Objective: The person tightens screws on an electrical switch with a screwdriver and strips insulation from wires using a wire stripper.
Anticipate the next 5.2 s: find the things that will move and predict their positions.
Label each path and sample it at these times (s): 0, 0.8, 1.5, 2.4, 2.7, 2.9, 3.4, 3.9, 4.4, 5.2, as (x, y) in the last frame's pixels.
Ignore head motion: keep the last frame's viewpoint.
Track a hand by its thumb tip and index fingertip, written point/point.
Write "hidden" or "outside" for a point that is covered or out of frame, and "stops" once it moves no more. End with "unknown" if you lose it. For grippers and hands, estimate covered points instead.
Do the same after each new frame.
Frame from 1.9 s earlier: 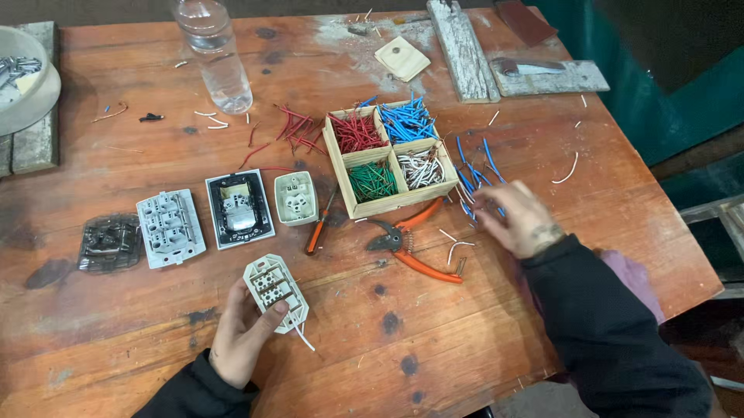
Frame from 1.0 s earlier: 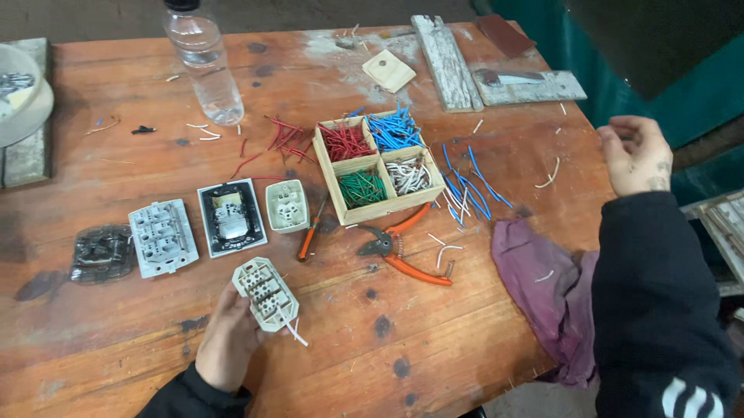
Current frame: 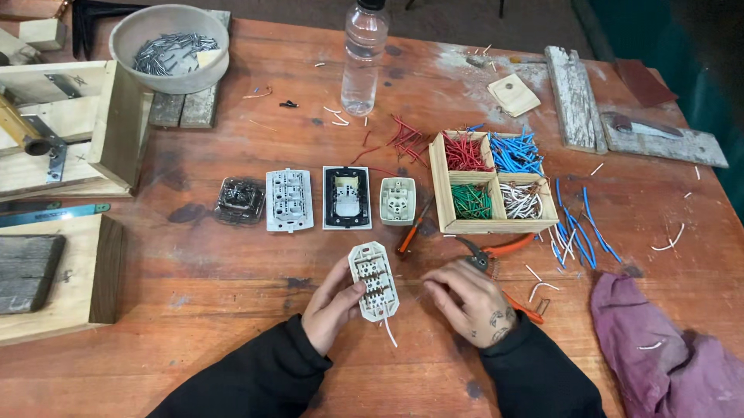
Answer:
white electrical switch with attached wire: (373, 281) (376, 291) (374, 292) (376, 297) (378, 299) (375, 298) (378, 303) stops
orange-handled screwdriver: (413, 230) (409, 241) (403, 255) (400, 263) (404, 262) (403, 259) stops
left hand: (360, 284)/(364, 252) (368, 294)/(375, 261) (375, 297)/(375, 264) (380, 305)/(379, 267) (378, 305)/(379, 268) (374, 299)/(374, 269) (379, 305)/(382, 276) (382, 307)/(385, 274) stops
right hand: (428, 287)/(423, 280) (419, 266)/(402, 248) (425, 257)/(413, 228) (405, 270)/(395, 235) (400, 273)/(391, 238) (418, 256)/(396, 221) (400, 263)/(396, 235) (421, 248)/(408, 218) (416, 254)/(395, 220) (404, 257)/(401, 228)

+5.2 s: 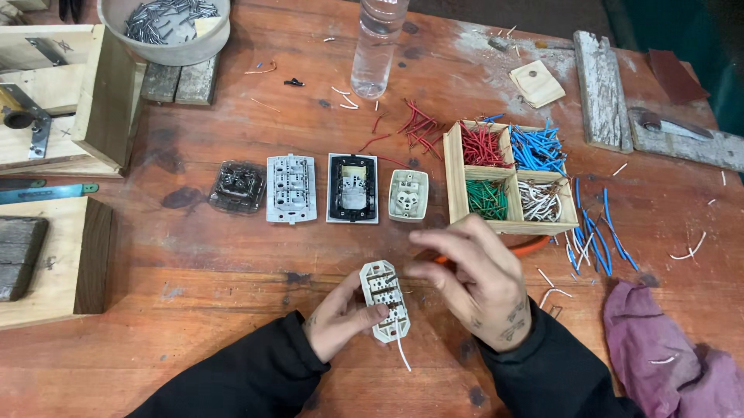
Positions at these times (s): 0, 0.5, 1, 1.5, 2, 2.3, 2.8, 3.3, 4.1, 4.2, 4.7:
right hand: (418, 265)/(416, 232) (436, 249)/(423, 202) (428, 261)/(411, 225) (423, 254)/(422, 203) (429, 262)/(409, 219) (430, 262)/(409, 219) (425, 251)/(421, 213) (426, 261)/(408, 224) (417, 261)/(424, 214) (434, 260)/(425, 198) (415, 268)/(418, 225)

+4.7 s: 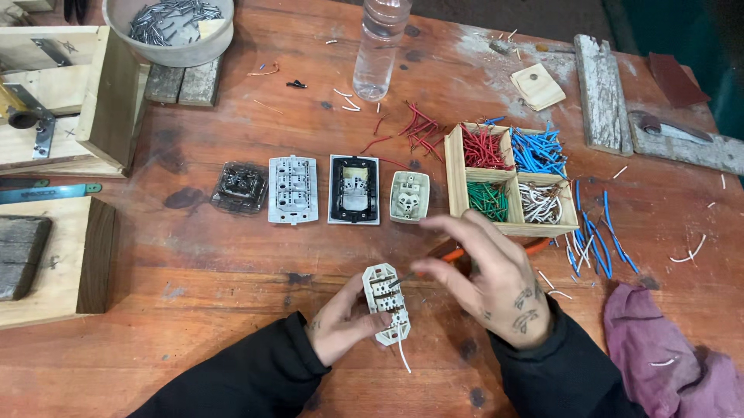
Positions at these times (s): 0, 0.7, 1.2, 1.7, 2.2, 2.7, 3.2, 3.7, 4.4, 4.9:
white electrical switch with attached wire: (386, 304) (387, 313) (389, 315) (392, 315) (392, 298) (376, 288) (375, 302) (370, 295) (376, 297) (367, 299)
orange-handled screwdriver: (435, 261) (436, 259) (443, 249) (453, 261) (447, 265) (446, 261) (451, 256) (449, 263) (455, 290) (421, 291)
left hand: (388, 315)/(389, 273) (388, 311)/(400, 290) (380, 314)/(405, 296) (385, 324)/(406, 294) (386, 313)/(395, 268) (384, 310)/(354, 288) (384, 322)/(379, 296) (378, 313)/(356, 281) (372, 306)/(384, 275) (357, 301)/(382, 271)
right hand: (418, 269)/(421, 227) (426, 256)/(429, 226) (468, 233)/(450, 186) (446, 267)/(451, 221) (464, 273)/(445, 223) (450, 269)/(454, 250) (469, 245)/(469, 218) (494, 264)/(486, 238) (509, 310)/(498, 274) (467, 302)/(453, 276)

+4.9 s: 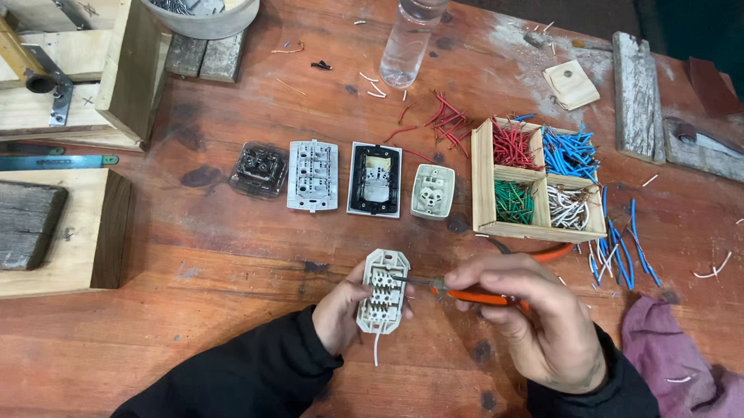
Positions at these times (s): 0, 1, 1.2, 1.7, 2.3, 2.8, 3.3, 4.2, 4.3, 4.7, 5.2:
white electrical switch with attached wire: (382, 291) (395, 302) (395, 303) (397, 312) (398, 313) (393, 300) (391, 298) (389, 297) (389, 296) (386, 291) (385, 290)
orange-handled screwdriver: (453, 291) (442, 293) (442, 284) (450, 274) (455, 277) (453, 287) (448, 281) (447, 282) (449, 279) (440, 276) (443, 271)
left hand: (373, 293)/(399, 264) (386, 304)/(407, 270) (386, 302)/(409, 271) (394, 303)/(418, 288) (397, 301)/(420, 290) (388, 289)/(405, 269) (386, 286)/(403, 267) (386, 282)/(399, 274) (386, 281)/(398, 269) (388, 283)/(397, 266) (385, 280)/(395, 263)
right hand: (502, 306)/(489, 278) (446, 309)/(433, 271) (456, 293)/(451, 250) (478, 282)/(448, 233) (449, 296)/(450, 241) (468, 298)/(460, 252) (469, 295)/(452, 240) (443, 294)/(462, 262) (451, 284)/(465, 263) (472, 283)/(445, 261) (470, 279)/(456, 248)

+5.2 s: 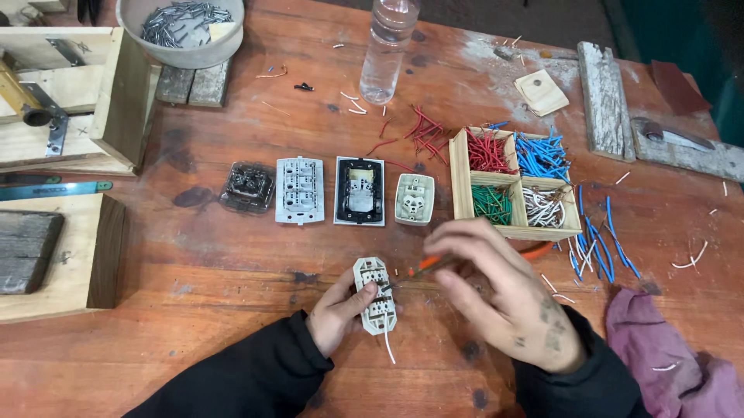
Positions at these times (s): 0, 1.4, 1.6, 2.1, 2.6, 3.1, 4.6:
white electrical switch with attached wire: (374, 295) (374, 292) (373, 292) (371, 290) (372, 291) (365, 287) (360, 282)
left hand: (373, 285)/(383, 269) (370, 283)/(382, 269) (368, 285)/(381, 267) (368, 282)/(379, 264) (370, 289)/(382, 264) (360, 277)/(371, 263) (354, 275)/(359, 257)
right hand: (443, 274)/(430, 247) (427, 289)/(420, 263) (411, 297)/(417, 255) (438, 281)/(414, 242) (429, 289)/(432, 256) (448, 292)/(421, 270) (436, 281)/(428, 254)

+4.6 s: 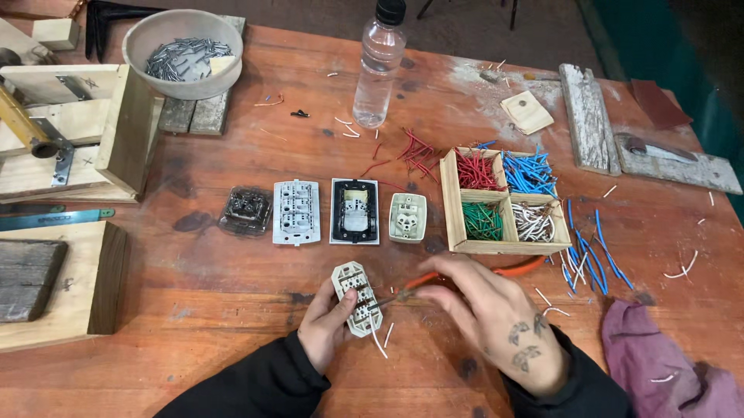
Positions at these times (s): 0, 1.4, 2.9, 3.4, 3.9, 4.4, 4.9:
white electrical switch with attached wire: (357, 300) (359, 303) (360, 300) (361, 301) (358, 301) (361, 299) (373, 310)
orange-handled screwdriver: (413, 288) (416, 304) (413, 306) (425, 304) (415, 317) (408, 327) (405, 319)
left hand: (351, 292)/(356, 275) (356, 298)/(362, 273) (354, 294)/(362, 273) (356, 295)/(363, 274) (354, 292)/(364, 275) (355, 299)/(367, 272) (367, 311)/(379, 278)
right hand: (427, 295)/(419, 269) (411, 313)/(444, 304) (430, 330)/(409, 304) (417, 330)/(419, 278) (374, 314)/(380, 296) (409, 341)/(413, 318) (403, 326)/(405, 301)

